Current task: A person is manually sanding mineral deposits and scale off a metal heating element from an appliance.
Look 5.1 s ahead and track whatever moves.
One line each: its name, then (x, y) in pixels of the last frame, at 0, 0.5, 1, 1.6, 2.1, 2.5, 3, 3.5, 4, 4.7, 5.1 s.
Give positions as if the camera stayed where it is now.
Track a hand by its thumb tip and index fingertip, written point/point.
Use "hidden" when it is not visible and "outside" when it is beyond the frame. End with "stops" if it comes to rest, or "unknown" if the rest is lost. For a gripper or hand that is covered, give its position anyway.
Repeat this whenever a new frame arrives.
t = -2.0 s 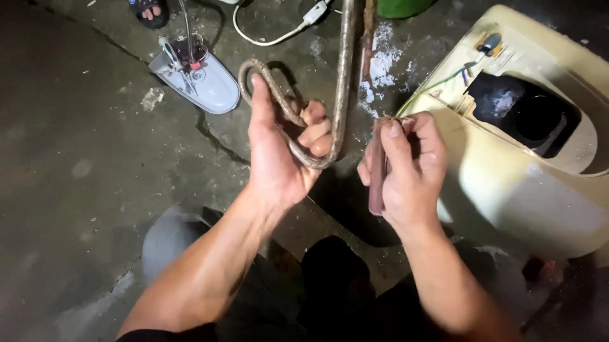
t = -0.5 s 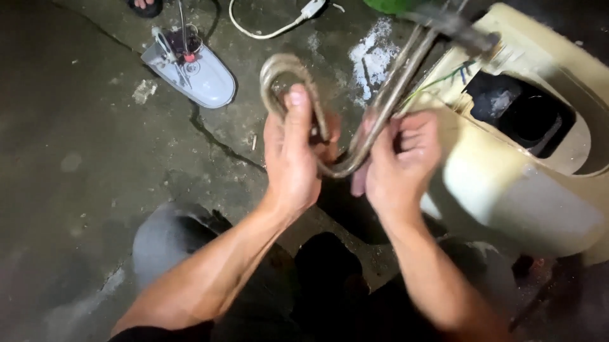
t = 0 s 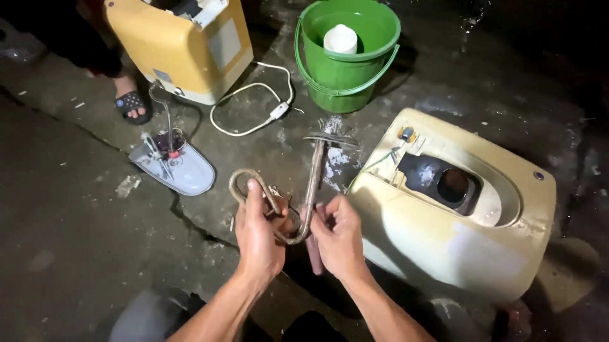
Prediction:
coiled metal heating element: (304, 199) (302, 201) (306, 208) (305, 205) (304, 207) (313, 205) (304, 200) (292, 189) (296, 194) (295, 202) (301, 196)
folded reddish-brown sandpaper: (314, 245) (320, 237) (317, 247) (317, 244) (325, 237) (322, 243) (321, 238) (299, 262) (328, 238) (320, 229) (307, 258)
left hand: (247, 179)/(264, 197) (253, 180)/(265, 198) (260, 179)/(271, 194) (252, 187)/(276, 203) (258, 193)/(278, 206) (266, 191)/(279, 196) (258, 178)/(268, 189) (252, 169)/(263, 182) (265, 192)/(262, 199) (256, 181)/(266, 194) (250, 175)/(269, 192)
right hand: (298, 209)/(315, 222) (313, 204)/(323, 215) (311, 209)/(323, 216) (307, 209)/(323, 219) (322, 210)/(328, 213) (318, 209)/(331, 219) (322, 203)/(328, 213) (291, 245)/(300, 243) (342, 205)/(340, 210) (315, 197)/(334, 204) (311, 212)/(327, 219)

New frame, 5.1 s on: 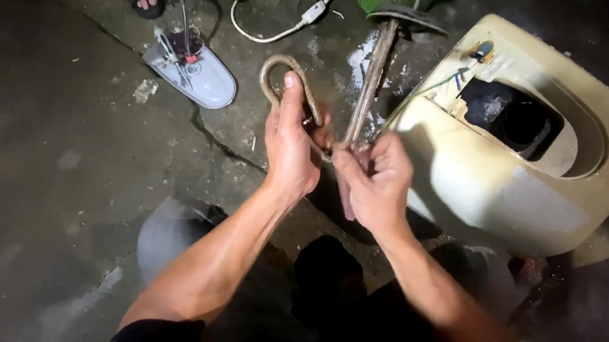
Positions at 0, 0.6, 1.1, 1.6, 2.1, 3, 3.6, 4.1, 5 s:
coiled metal heating element: (350, 109) (363, 113) (365, 119) (360, 117) (363, 122) (368, 127) (373, 128) (342, 100) (356, 105)
folded reddish-brown sandpaper: (345, 185) (361, 174) (375, 149) (378, 131) (376, 147) (391, 130) (395, 123) (369, 178) (381, 168)
left hand: (289, 73)/(309, 101) (290, 80)/(316, 108) (291, 85)/(314, 119) (328, 92)/(323, 115) (333, 96)/(328, 116) (336, 103)/(331, 125) (345, 106)/(338, 126) (274, 64)/(291, 97) (268, 73)/(318, 115)
right hand: (356, 133)/(375, 143) (367, 130)/(382, 145) (375, 99)/(400, 124) (386, 89)/(403, 111) (391, 107)/(404, 127) (411, 86)/(410, 106) (423, 75)/(414, 103) (376, 132)/(378, 157) (404, 126)/(382, 138)

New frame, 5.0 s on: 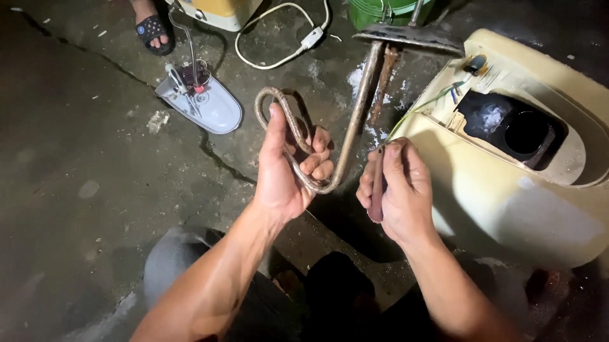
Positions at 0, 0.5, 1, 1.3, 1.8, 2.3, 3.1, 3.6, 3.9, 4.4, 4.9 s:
coiled metal heating element: (347, 128) (353, 151) (347, 153) (345, 154) (348, 148) (373, 159) (334, 120) (338, 145) (323, 137) (329, 131) (324, 131)
folded reddish-brown sandpaper: (378, 185) (377, 169) (367, 144) (366, 141) (361, 158) (411, 112) (410, 159) (410, 169) (425, 152) (368, 144) (368, 150)
left hand: (265, 105)/(313, 139) (312, 119)/(314, 137) (316, 130)/(349, 162) (316, 129)/(348, 154) (315, 130)/(343, 149) (364, 160)/(349, 176) (341, 157)/(361, 162) (353, 163)/(343, 155) (338, 149)/(334, 143) (338, 163)/(339, 153) (333, 158)/(336, 142)
right hand: (395, 145)/(377, 157) (371, 155)/(386, 153) (374, 119)/(372, 135) (374, 114)/(369, 137) (365, 138)/(351, 158) (433, 84)/(425, 79) (370, 146)/(376, 126) (399, 137)/(392, 113) (450, 115)/(425, 100) (376, 120)/(391, 133) (370, 127)/(385, 139)

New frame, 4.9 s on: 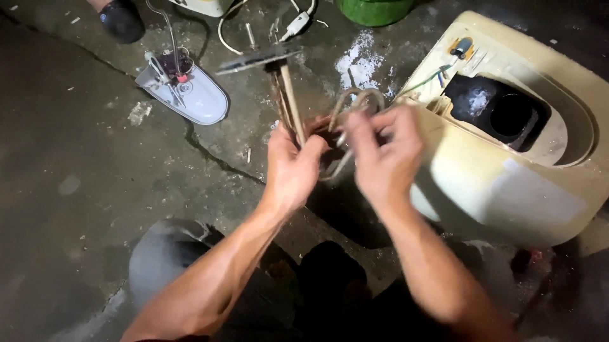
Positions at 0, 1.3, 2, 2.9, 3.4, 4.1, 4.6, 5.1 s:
coiled metal heating element: (309, 119) (327, 128) (293, 113) (338, 158) (332, 165) (328, 162) (319, 148) (328, 151)
folded reddish-brown sandpaper: (354, 138) hidden (410, 135) (376, 151) (370, 139) (355, 139) (348, 134) (355, 132)
left hand: (319, 147)/(322, 130) (336, 151)/(328, 153) (314, 138)/(305, 157) (328, 154)/(330, 121) (301, 175)/(322, 94) (319, 147)/(306, 141) (319, 136)/(307, 130) (329, 138)/(315, 141)
right hand: (356, 114)/(370, 126) (348, 133)/(357, 143) (431, 89)/(432, 109) (364, 121)/(357, 122) (355, 129)/(347, 127) (342, 148)/(336, 129) (337, 138)/(335, 127) (344, 134)/(342, 126)

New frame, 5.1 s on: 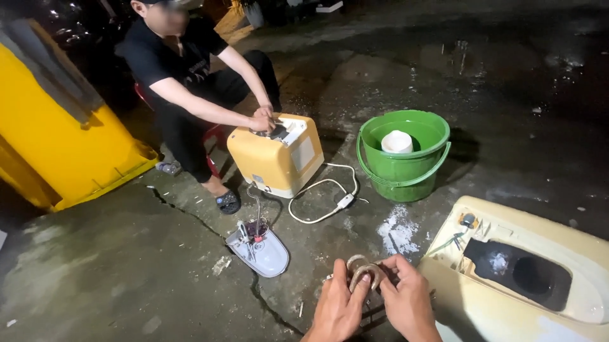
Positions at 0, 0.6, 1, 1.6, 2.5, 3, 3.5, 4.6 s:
coiled metal heating element: (366, 290) (359, 282) (364, 280) (360, 281) (358, 282) (353, 291) (356, 294) (360, 300)
folded reddish-brown sandpaper: (388, 276) (384, 281) (388, 276) (393, 271) (374, 272) (370, 280) (375, 278) (381, 283)
left hand: (366, 279)/(355, 281) (366, 271)/(352, 274) (362, 276)/(351, 272) (361, 269)/(346, 267) (354, 265)/(359, 279) (358, 269)/(359, 282) (363, 274)/(365, 288) (366, 278)/(362, 298)
right hand: (380, 277)/(378, 270) (379, 275)/(387, 274) (377, 273)/(379, 264) (389, 256)/(394, 257) (374, 268)/(376, 270) (367, 282)/(373, 277) (376, 285)/(387, 272) (380, 283)/(387, 278)

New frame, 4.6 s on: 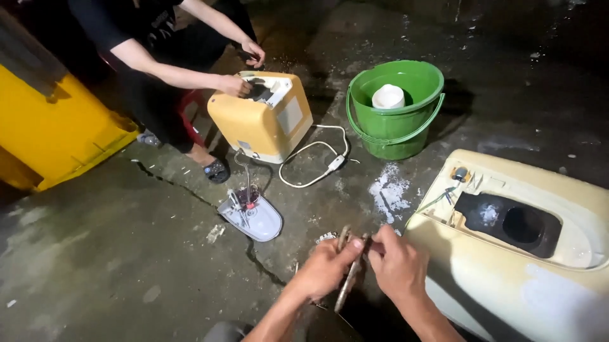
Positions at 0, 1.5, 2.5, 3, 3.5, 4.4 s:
coiled metal heating element: (352, 266) (350, 243) (349, 241) (350, 241) (354, 237) (354, 234)
left hand: (358, 244)/(355, 264) (365, 252)/(343, 265) (368, 257)/(345, 265) (366, 260)/(347, 266) (371, 253)/(350, 263) (372, 253)/(350, 261)
right hand: (373, 247)/(380, 242) (361, 240)/(376, 242) (357, 252)/(365, 255) (364, 252)/(366, 247) (371, 238)/(372, 238) (363, 229)/(388, 237)

